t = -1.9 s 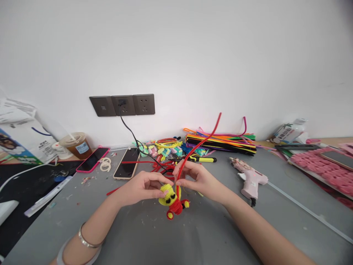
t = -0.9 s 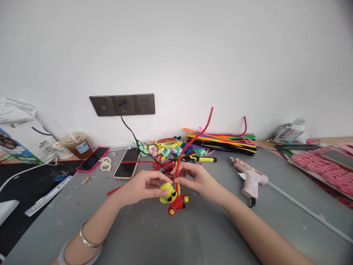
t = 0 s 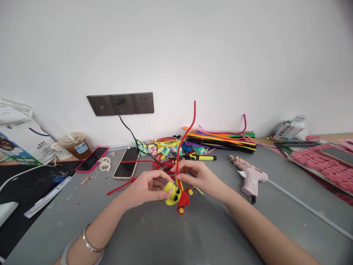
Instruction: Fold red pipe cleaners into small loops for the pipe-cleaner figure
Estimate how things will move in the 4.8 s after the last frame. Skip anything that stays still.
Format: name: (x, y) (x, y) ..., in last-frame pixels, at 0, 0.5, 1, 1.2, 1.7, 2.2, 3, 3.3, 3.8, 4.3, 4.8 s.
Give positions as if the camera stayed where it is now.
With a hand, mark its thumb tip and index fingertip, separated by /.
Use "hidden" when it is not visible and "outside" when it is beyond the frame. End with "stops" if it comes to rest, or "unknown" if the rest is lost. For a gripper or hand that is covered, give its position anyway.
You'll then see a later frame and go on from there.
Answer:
yellow and red pipe-cleaner figure: (177, 197) (180, 200) (178, 201) (177, 201) (173, 203) (173, 203) (173, 203) (173, 203) (174, 204) (174, 201) (172, 192)
long red pipe cleaner: (181, 142) (178, 146) (187, 144) (193, 138) (183, 151) (216, 191) (194, 168) (198, 169) (215, 158) (219, 161) (229, 173)
left hand: (173, 196)/(171, 185) (174, 203)/(173, 189) (174, 204)/(172, 191) (174, 205)/(171, 195) (179, 187)/(172, 192) (172, 177)/(167, 184) (172, 182)/(172, 180) (169, 181)/(168, 181) (170, 212)/(168, 193) (169, 204)/(172, 197) (165, 198)/(169, 185)
right hand: (174, 176)/(176, 178) (176, 178)/(173, 177) (179, 172)/(178, 172) (182, 163)/(183, 163) (171, 182)/(173, 183) (174, 180)/(178, 185) (173, 178)/(174, 182) (174, 181)/(173, 179) (182, 164)/(181, 167) (184, 162)/(180, 165) (182, 174)/(184, 177)

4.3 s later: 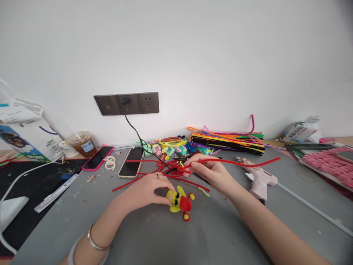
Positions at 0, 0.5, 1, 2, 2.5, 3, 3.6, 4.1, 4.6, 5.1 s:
yellow and red pipe-cleaner figure: (180, 202) (178, 192) (179, 195) (178, 196) (177, 195) (176, 193) (176, 194) (177, 196) (175, 193) (175, 193)
long red pipe cleaner: (227, 162) (238, 175) (235, 175) (249, 187) (246, 196) (246, 195) (247, 196) (250, 165) (207, 144) (205, 148)
left hand: (174, 205)/(177, 197) (170, 198)/(174, 185) (171, 199)/(174, 185) (171, 200)/(173, 187) (170, 203)/(171, 186) (169, 201)/(168, 184) (169, 201)/(169, 184) (169, 202)/(167, 191) (175, 205)/(164, 195) (167, 178)/(168, 181)
right hand: (191, 162)/(186, 165) (188, 175)/(190, 177) (188, 176)/(186, 181) (191, 175)/(186, 181) (193, 177)/(188, 184) (192, 176)/(191, 183) (192, 177)/(190, 183) (198, 155)/(196, 159) (195, 152)/(197, 168) (197, 151)/(204, 170)

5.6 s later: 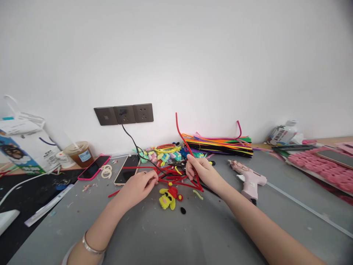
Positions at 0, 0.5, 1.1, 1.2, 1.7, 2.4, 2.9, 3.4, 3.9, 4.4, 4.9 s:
yellow and red pipe-cleaner figure: (170, 197) (169, 196) (168, 178) (163, 170) (157, 164) (158, 166) (159, 167) (164, 167) (167, 197) stops
long red pipe cleaner: (189, 149) (191, 150) (195, 146) (198, 145) (200, 143) (189, 143) (186, 145) (201, 140) (210, 132) (170, 160) (159, 165)
left hand: (154, 179)/(156, 184) (165, 188)/(161, 187) (164, 182)/(158, 188) (160, 171)/(158, 182) (151, 165)/(156, 179) (153, 166)/(158, 179) (153, 167)/(160, 178) (162, 172)/(157, 178) (161, 199)/(159, 195) (161, 181)/(165, 178) (163, 181)/(167, 175)
right hand: (186, 154)/(193, 177) (186, 154)/(192, 177) (191, 150)/(194, 173) (193, 148)/(195, 171) (192, 149)/(195, 171) (183, 157)/(192, 172) (180, 162)/(190, 174) (198, 145)/(200, 162) (202, 142)/(199, 152) (183, 165)/(184, 178) (181, 178)/(179, 181)

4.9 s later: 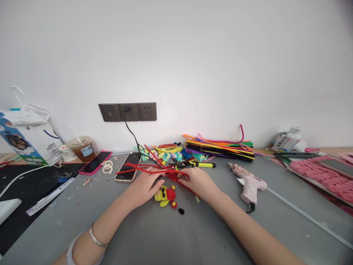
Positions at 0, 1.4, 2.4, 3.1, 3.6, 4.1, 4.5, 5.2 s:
yellow and red pipe-cleaner figure: (166, 195) (156, 192) (158, 198) stops
long red pipe cleaner: (160, 163) (196, 137) (192, 159) (197, 163) (196, 164) (208, 157) (203, 156) (207, 161)
short folded red pipe cleaner: (173, 177) (184, 153) (179, 207) (173, 206) stops
left hand: (163, 179)/(167, 174) (156, 205)/(147, 192) (179, 206)/(173, 195) (171, 184)/(172, 188) (166, 174)/(166, 177) (168, 182)/(169, 182) (168, 184)/(167, 188) (163, 179)/(161, 188)
right hand: (181, 178)/(179, 181) (184, 158)/(188, 170) (176, 165)/(181, 180) (179, 163)/(182, 182) (181, 161)/(184, 177) (172, 175)/(177, 181) (171, 179)/(176, 184) (170, 179)/(177, 184)

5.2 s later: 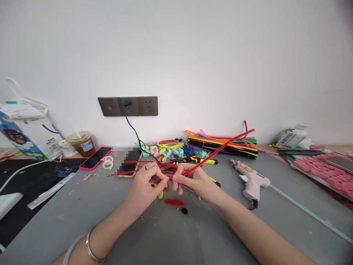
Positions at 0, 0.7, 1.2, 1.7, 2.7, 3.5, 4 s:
long red pipe cleaner: (211, 157) (220, 150) (219, 150) (226, 163) (228, 160) (191, 159) (229, 157)
short folded red pipe cleaner: (174, 202) (174, 202) (174, 179) (168, 173) (171, 173) (180, 197) (178, 198)
left hand: (165, 175)/(162, 184) (175, 203)/(174, 198) (167, 182)/(168, 184) (169, 174)/(164, 175) (168, 170)/(162, 173) (176, 190)/(172, 191) (174, 181)/(175, 180)
right hand: (172, 175)/(179, 181) (190, 153)/(193, 159) (187, 157)/(189, 161) (175, 168)/(182, 175) (178, 173)/(180, 174) (187, 199)/(189, 200) (178, 173)/(181, 173)

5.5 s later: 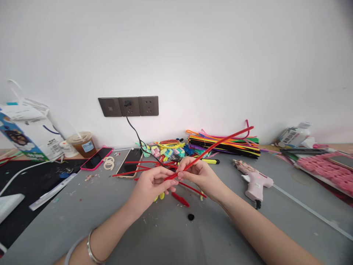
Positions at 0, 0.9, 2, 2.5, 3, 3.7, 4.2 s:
long red pipe cleaner: (208, 150) (219, 174) (213, 172) (212, 175) (214, 180) (228, 169) (180, 150)
left hand: (178, 181)/(175, 178) (171, 172)/(170, 173) (168, 169)/(167, 173) (175, 177)/(173, 176) (169, 169)/(168, 173) (172, 174)/(172, 173) (179, 185)/(168, 184)
right hand: (178, 173)/(181, 173) (178, 173)/(184, 178) (178, 175)/(180, 172) (175, 179)/(179, 181) (172, 179)/(177, 178) (177, 179)/(180, 179) (178, 182)/(179, 183)

